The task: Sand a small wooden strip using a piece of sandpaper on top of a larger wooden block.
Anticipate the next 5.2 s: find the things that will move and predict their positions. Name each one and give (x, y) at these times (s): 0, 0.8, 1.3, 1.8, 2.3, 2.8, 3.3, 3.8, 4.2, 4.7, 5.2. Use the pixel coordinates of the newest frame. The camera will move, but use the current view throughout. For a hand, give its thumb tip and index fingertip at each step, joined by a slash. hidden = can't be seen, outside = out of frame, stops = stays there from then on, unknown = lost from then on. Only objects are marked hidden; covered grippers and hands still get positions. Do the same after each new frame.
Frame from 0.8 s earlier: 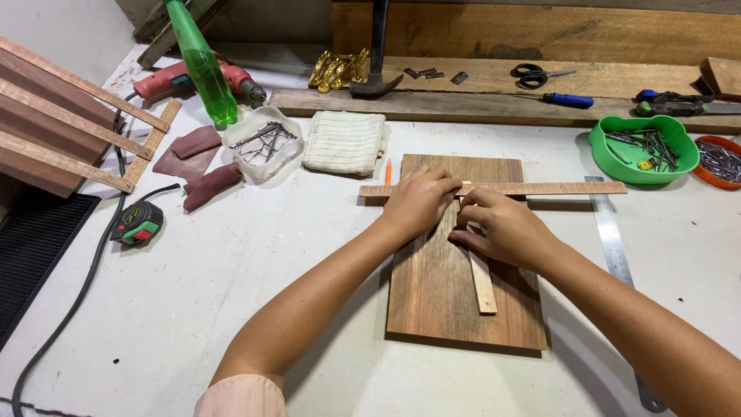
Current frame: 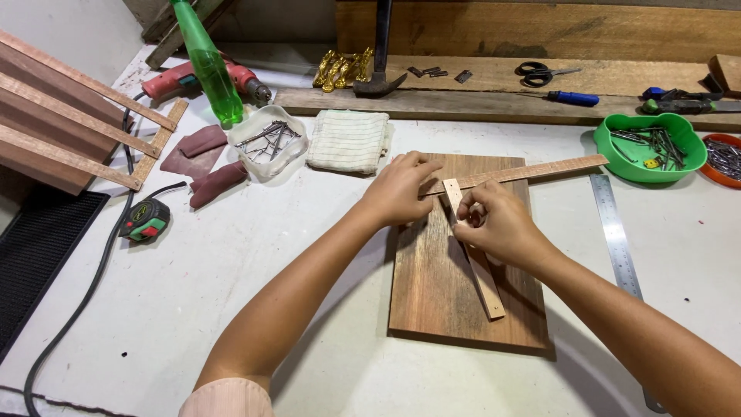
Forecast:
short pale wooden strip: (472, 248) (459, 236) (448, 235) (454, 238) (454, 240) (442, 241) (443, 237) (444, 226) (439, 211) (437, 212) (448, 205)
long reddish wooden strip: (500, 176) (498, 172) (501, 169) (517, 178) (521, 178) (525, 182) (526, 180) (529, 183) (536, 196) (538, 196) (531, 197)
left hand: (430, 192)/(443, 157) (398, 170)/(414, 154) (396, 196)/(410, 172) (409, 184)/(423, 172) (409, 191)/(416, 178) (412, 188)/(417, 171) (395, 188)/(411, 174) (414, 190)/(418, 177) (415, 193)/(419, 181) (418, 197)/(421, 184) (403, 202)/(417, 180)
right hand: (459, 228)/(466, 220) (440, 216)/(447, 199) (443, 197)/(445, 180) (469, 187)/(456, 173) (449, 196)/(440, 175) (443, 199)/(435, 180) (439, 189)/(434, 180) (429, 188)/(442, 171) (433, 173)/(444, 167) (430, 197)/(431, 177) (431, 191)/(438, 168)

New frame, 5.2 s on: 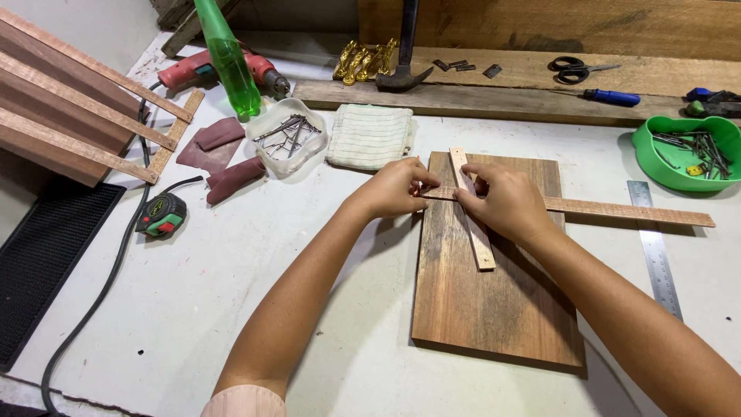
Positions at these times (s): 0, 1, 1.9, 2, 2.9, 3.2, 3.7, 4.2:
steel ruler: (662, 280) (662, 280) (662, 280) (662, 280) (684, 303) (687, 300) (701, 307) (719, 318)
left hand: (426, 206)/(441, 184) (441, 207)/(446, 190) (441, 203)/(453, 181) (456, 201)/(469, 176) (659, 264)/(652, 259) (661, 262)/(672, 260) (674, 272)/(686, 269) (675, 272)/(692, 272)
right hand: (456, 196)/(464, 171) (453, 195)/(462, 177) (470, 196)/(476, 175) (484, 199)/(490, 176) (681, 272)/(698, 242) (687, 277)/(699, 237) (675, 278)/(712, 234) (699, 281)/(725, 232)

